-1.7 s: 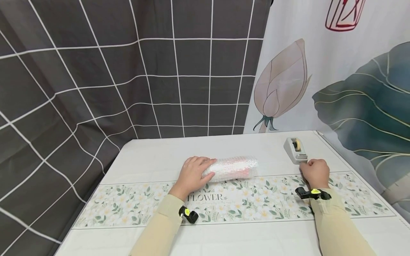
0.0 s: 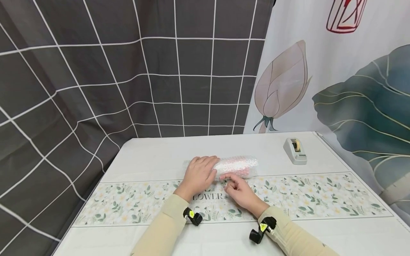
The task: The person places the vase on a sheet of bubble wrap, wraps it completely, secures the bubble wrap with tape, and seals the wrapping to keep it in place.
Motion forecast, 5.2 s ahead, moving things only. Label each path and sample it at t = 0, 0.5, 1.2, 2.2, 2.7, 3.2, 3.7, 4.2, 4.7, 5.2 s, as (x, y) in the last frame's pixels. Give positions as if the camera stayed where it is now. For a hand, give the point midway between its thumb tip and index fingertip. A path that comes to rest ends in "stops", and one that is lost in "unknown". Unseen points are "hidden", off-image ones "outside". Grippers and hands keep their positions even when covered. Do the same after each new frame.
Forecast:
left hand: (220, 164) (223, 165) (225, 167) (223, 165) (223, 165) (223, 165) (223, 165) (222, 165) (209, 160) (207, 160)
right hand: (226, 184) (225, 185) (224, 183) (224, 186) (222, 197) (224, 183) (224, 184) (223, 193) (226, 184) (228, 176)

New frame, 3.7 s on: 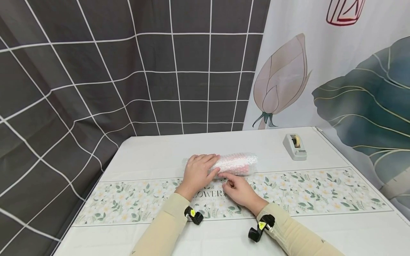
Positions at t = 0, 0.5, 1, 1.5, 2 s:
pink and white vase in bubble wrap: (222, 166) (222, 166) (221, 166) (218, 163) (216, 158)
left hand: (222, 162) (222, 162) (208, 158) (206, 157) (209, 155)
right hand: (223, 181) (222, 190) (225, 181) (227, 173) (228, 163)

